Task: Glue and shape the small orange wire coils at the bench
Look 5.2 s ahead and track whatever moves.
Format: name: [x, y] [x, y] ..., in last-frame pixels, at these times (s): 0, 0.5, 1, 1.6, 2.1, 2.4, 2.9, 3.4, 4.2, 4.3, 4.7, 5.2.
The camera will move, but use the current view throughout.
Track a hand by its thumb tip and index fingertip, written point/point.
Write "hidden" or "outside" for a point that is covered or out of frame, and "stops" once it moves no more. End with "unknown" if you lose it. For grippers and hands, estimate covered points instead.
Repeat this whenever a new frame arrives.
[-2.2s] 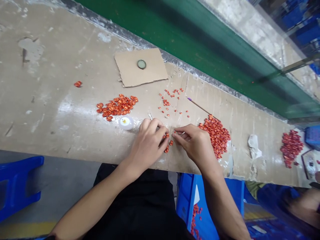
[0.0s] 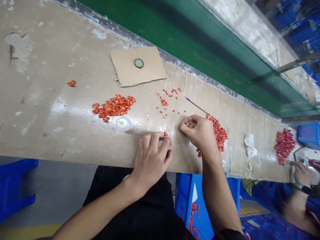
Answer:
left hand: [168, 149]/[171, 143] [167, 147]/[170, 144] [167, 147]/[169, 145] [168, 147]/[170, 145] [169, 147]/[170, 145] [158, 147]/[169, 142] [160, 149]/[166, 147] [160, 148]/[162, 147] [162, 146]/[162, 144] [162, 145]/[162, 144] [159, 147]/[163, 141] [163, 155]/[165, 151]
right hand: [183, 126]/[183, 125] [179, 139]/[180, 140] [180, 136]/[177, 135] [170, 149]/[171, 149] [170, 147]/[176, 142] [181, 120]/[183, 122] [178, 117]/[177, 119] [173, 137]/[172, 136] [165, 146]/[167, 147] [165, 145]/[167, 145] [187, 115]/[187, 112] [184, 129]/[182, 128]

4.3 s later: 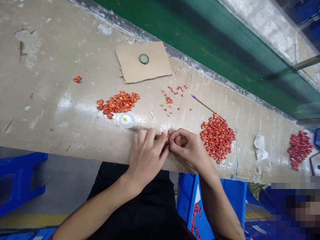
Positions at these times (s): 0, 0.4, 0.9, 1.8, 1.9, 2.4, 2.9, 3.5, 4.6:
small translucent glue bottle with yellow nozzle: [127, 120] [127, 120] [127, 120] [127, 120] [127, 120] [127, 120] [127, 120] [127, 120] [161, 139]
left hand: [165, 144]/[165, 143] [162, 145]/[166, 140] [166, 154]/[168, 150] [167, 151]/[168, 150] [167, 151]/[168, 150] [168, 151]/[168, 149] [168, 151]/[167, 151] [161, 148]/[165, 145] [146, 141]/[155, 125]
right hand: [169, 143]/[171, 144] [192, 114]/[192, 110] [188, 128]/[186, 127] [190, 135]/[188, 137] [190, 136]/[189, 137] [174, 151]/[176, 152] [172, 153]/[171, 153] [171, 141]/[165, 129] [154, 142]/[156, 129]

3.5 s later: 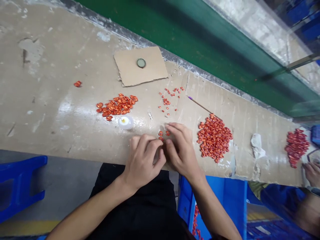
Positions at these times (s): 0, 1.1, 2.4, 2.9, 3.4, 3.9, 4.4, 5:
small translucent glue bottle with yellow nozzle: [126, 122] [160, 139] [195, 135] [195, 134] [193, 129] [196, 130] stops
left hand: [159, 148]/[163, 144] [144, 142]/[152, 125] [150, 149]/[155, 137] [156, 146]/[158, 142] [155, 145]/[158, 143] [162, 147]/[159, 144] [159, 144]/[160, 142] [165, 143]/[164, 143]
right hand: [168, 140]/[163, 129] [152, 142]/[154, 129] [189, 138]/[196, 130] [182, 134]/[194, 127] [187, 127]/[187, 125] [193, 128]/[189, 127] [191, 128]/[187, 129] [193, 128]/[190, 129]

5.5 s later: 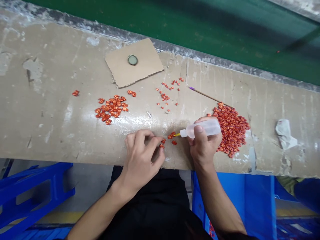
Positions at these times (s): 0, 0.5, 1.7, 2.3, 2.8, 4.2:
small translucent glue bottle with yellow nozzle: [202, 129] [195, 135] [189, 138] [196, 137] [191, 136] [185, 139]
small orange wire coil: hidden [156, 138] [156, 138] [156, 140] [159, 149] [161, 145]
left hand: [158, 147]/[163, 141] [161, 148]/[160, 147] [163, 147]/[163, 145] [153, 144]/[158, 139] [155, 151]/[159, 148] [159, 147]/[160, 145]
right hand: [194, 126]/[196, 126] [186, 132]/[188, 133] [177, 134]/[183, 135] [186, 132]/[189, 133] [180, 133]/[185, 134] [172, 137]/[179, 137]

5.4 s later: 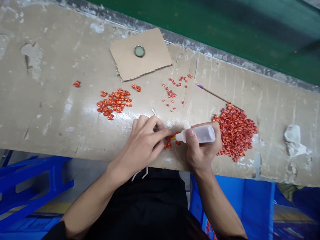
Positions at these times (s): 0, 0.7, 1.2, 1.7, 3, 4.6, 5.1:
small translucent glue bottle with yellow nozzle: [198, 135] [196, 136] [197, 136] [210, 134] [202, 132] [223, 137] [210, 141]
left hand: [161, 137]/[172, 135] [165, 140]/[170, 137] [165, 139]/[169, 137] [163, 134]/[171, 130] [169, 134]/[171, 132] [176, 143]/[175, 143] [177, 145]/[173, 145]
right hand: [187, 129]/[193, 133] [183, 131]/[191, 132] [185, 130]/[191, 132] [205, 127]/[206, 132] [192, 125]/[199, 129] [221, 130]/[217, 133] [202, 133]/[205, 138]

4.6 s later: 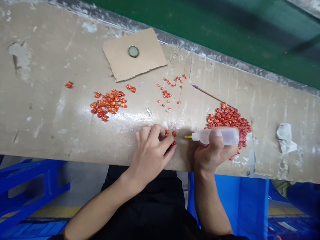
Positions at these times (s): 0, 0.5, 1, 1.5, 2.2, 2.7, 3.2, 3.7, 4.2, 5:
small translucent glue bottle with yellow nozzle: [217, 137] [205, 140] [202, 140] [203, 140] [215, 136] [211, 135] [206, 135] [203, 135] [211, 137] [122, 119]
left hand: [172, 144]/[171, 143] [173, 145]/[169, 145] [171, 145]/[170, 144] [171, 145]/[172, 144] [167, 138]/[175, 135] [172, 135]/[173, 134] [171, 135]/[172, 133] [172, 135]/[174, 134] [172, 135]/[173, 133] [131, 122]/[129, 112]
right hand: [215, 129]/[212, 132] [197, 132]/[200, 138] [194, 132]/[199, 138] [195, 132]/[199, 139] [214, 127]/[210, 133] [207, 127]/[207, 133] [197, 128]/[201, 132] [197, 127]/[200, 133] [205, 129]/[208, 133] [180, 110]/[177, 106]

